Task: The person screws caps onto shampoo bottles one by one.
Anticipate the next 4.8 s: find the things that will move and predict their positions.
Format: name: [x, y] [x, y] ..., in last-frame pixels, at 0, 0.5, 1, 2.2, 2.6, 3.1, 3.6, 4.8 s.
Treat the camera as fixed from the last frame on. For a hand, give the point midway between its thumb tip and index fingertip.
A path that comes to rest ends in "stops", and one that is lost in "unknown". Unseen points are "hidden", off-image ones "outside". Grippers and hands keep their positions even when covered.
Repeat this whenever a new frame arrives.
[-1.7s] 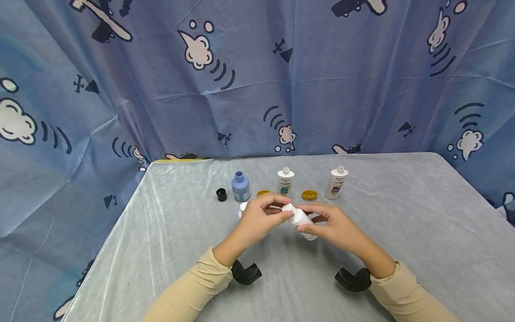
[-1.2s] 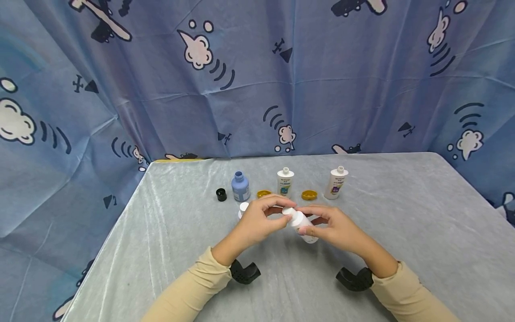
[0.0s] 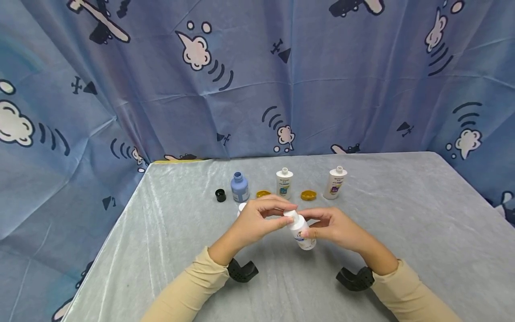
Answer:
small white bottle: [303, 233] [301, 224] [303, 210] [303, 211] [303, 214] stops
white bottle cap: [291, 216] [291, 208] [301, 195] [303, 197] [303, 199] [303, 201] [304, 205] [305, 207]
left hand: [302, 215] [300, 207] [301, 206] [305, 212] [305, 214] [305, 216] [306, 218] [280, 190]
right hand: [306, 224] [305, 217] [311, 204] [311, 206] [311, 207] [310, 210] [310, 213] [313, 204]

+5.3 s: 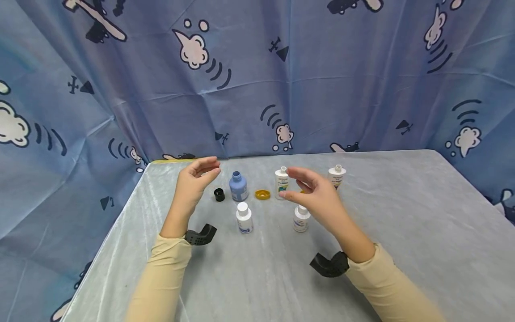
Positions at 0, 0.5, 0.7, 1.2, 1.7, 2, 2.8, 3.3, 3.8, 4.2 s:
blue bottle: [237, 187] [237, 187] [237, 187] [237, 187] [235, 187] [235, 186] [236, 182] [246, 174] [266, 171] [269, 181]
black bottle cap: [219, 194] [219, 194] [219, 194] [219, 194] [218, 195] [218, 194] [219, 184] [221, 173] [234, 173] [240, 175]
left hand: [228, 165] [220, 167] [220, 172] [229, 186] [230, 188] [231, 191] [231, 181] [233, 170] [246, 171] [252, 173]
right hand: [292, 181] [254, 177] [250, 178] [248, 181] [246, 184] [246, 183] [247, 180] [257, 172] [278, 168] [283, 177]

